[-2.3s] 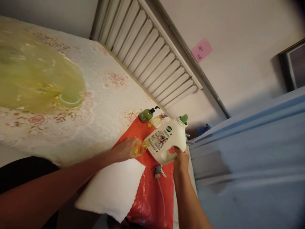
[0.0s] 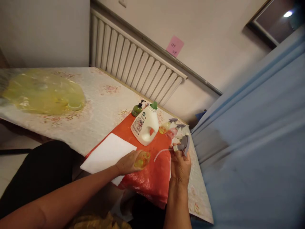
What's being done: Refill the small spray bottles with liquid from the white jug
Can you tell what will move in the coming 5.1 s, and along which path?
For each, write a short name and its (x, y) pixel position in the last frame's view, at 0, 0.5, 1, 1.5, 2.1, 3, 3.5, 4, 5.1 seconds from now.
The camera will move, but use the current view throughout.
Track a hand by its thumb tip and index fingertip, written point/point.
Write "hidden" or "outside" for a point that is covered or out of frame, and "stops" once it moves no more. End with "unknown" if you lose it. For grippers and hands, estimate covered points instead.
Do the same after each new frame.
grey spray head with tube: (183, 145) (169, 143) (154, 150) (152, 150) stops
right hand: (177, 149)/(179, 145) (162, 147)/(164, 143) (149, 155)/(150, 151) (147, 154)/(149, 150) (147, 156)/(148, 153) (148, 156)/(147, 153) (147, 155)/(150, 155) (146, 155)/(148, 155) (145, 153)/(148, 158)

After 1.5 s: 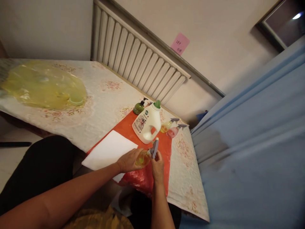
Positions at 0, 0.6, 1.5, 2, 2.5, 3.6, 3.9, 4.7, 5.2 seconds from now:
right hand: (149, 153)/(151, 149) (149, 155)/(150, 152) (149, 154)/(149, 151) (148, 154)/(151, 153) (148, 154)/(149, 154) (147, 152)/(150, 157) (147, 153)/(148, 156) stops

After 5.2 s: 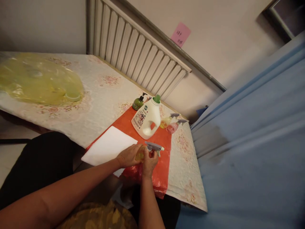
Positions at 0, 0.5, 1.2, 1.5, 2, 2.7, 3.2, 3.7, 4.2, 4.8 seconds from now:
small yellow spray bottle: (140, 154) (141, 155) (140, 155) (141, 154) (144, 154) (172, 140) (170, 132) stops
grey spray head with tube: (153, 147) (154, 147) (154, 147) (154, 148) (157, 148) (186, 135) (181, 127) stops
left hand: (142, 160)/(145, 146) (144, 161)/(145, 146) (141, 160)/(144, 145) (138, 162)/(144, 145) (128, 143)/(131, 142) stops
right hand: (147, 148)/(148, 150) (147, 149)/(147, 149) (145, 149)/(148, 149) (138, 154)/(146, 148) (141, 152)/(147, 149) (170, 137)/(175, 138) (169, 130)/(173, 130) (170, 134)/(174, 133) (149, 153)/(148, 149) (147, 163)/(146, 159)

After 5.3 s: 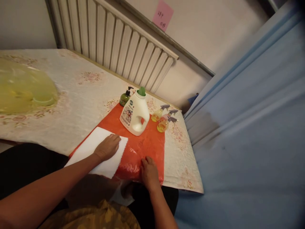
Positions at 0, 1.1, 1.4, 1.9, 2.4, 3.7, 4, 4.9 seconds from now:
white cloth: (99, 152) (99, 152) (100, 154) (99, 154) (97, 169) (146, 154) stops
left hand: (118, 143)/(121, 142) (117, 142)/(120, 140) (98, 133)/(100, 130) (96, 133)/(100, 130) (78, 165)/(79, 166) (141, 151)/(144, 144) (142, 153)/(143, 145) (144, 148)/(147, 141)
right hand: (143, 165)/(141, 159) (138, 167)/(136, 162) (127, 159)/(127, 153) (124, 142)/(123, 138) (130, 170)/(127, 169) (147, 146)/(148, 138) (144, 147)/(146, 139) unknown

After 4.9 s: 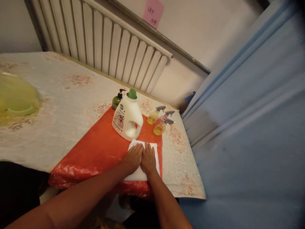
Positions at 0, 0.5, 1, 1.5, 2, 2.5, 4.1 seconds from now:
white cloth: (142, 162) (142, 162) (142, 162) (142, 162) (140, 162) (140, 163) (146, 170)
left hand: (139, 155)/(143, 147) (139, 155)/(143, 147) (139, 153)/(141, 148) (134, 148)/(134, 147) (132, 145)/(131, 143) (136, 150)/(138, 148) (136, 173)/(136, 176)

